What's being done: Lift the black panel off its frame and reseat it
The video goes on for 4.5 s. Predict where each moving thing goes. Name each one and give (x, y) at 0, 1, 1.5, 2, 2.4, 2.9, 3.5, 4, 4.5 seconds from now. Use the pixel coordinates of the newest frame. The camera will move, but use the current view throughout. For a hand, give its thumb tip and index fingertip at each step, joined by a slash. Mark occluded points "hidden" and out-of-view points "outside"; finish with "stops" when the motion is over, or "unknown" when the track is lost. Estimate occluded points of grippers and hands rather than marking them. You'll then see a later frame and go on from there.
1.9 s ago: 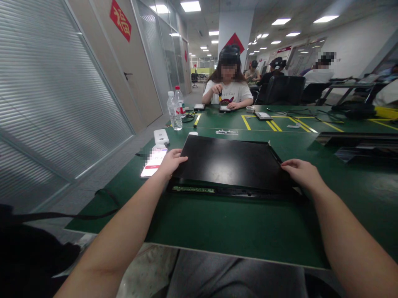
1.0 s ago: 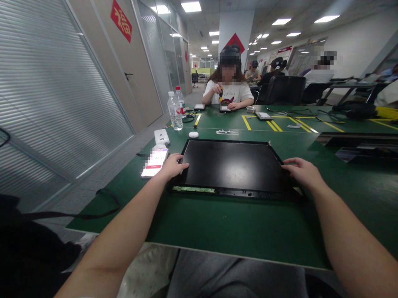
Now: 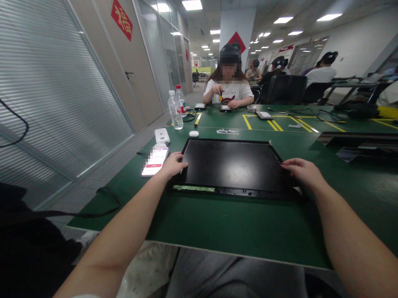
left hand: (188, 164)/(187, 159) (189, 181)/(195, 166) (186, 184)/(196, 169) (187, 183)/(195, 166) (188, 167)/(188, 159) (178, 164)/(185, 156) (177, 164)/(180, 164) (179, 157)/(182, 156) (187, 155)/(183, 147)

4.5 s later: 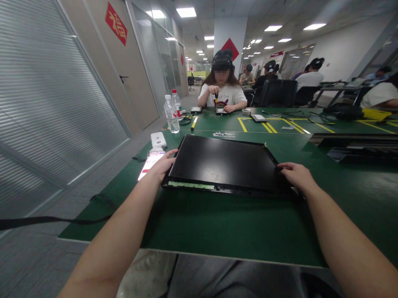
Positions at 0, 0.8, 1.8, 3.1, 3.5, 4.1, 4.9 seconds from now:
black flat panel: (225, 161) (225, 164) (235, 153) hidden hidden (314, 157) (312, 157)
left hand: (184, 159)/(179, 151) (185, 158)/(181, 163) (180, 146)/(175, 153) (185, 167)/(186, 166) stops
right hand: (281, 172)/(276, 168) (279, 171)/(275, 168) (291, 156)/(287, 152) unknown

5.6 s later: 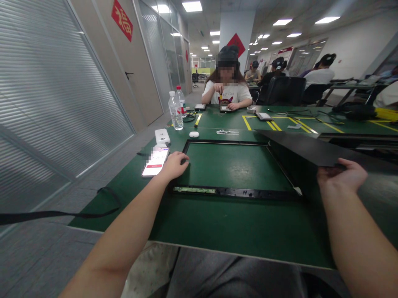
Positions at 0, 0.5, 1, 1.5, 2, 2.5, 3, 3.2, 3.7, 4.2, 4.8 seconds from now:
black flat panel: (298, 151) (284, 147) (253, 151) (244, 130) (241, 143) (238, 155) (236, 155) stops
left hand: (187, 163)/(189, 161) (183, 148)/(182, 144) (193, 155)/(190, 149) (185, 145)/(179, 134) (189, 152)/(183, 145) (195, 159)/(187, 147) stops

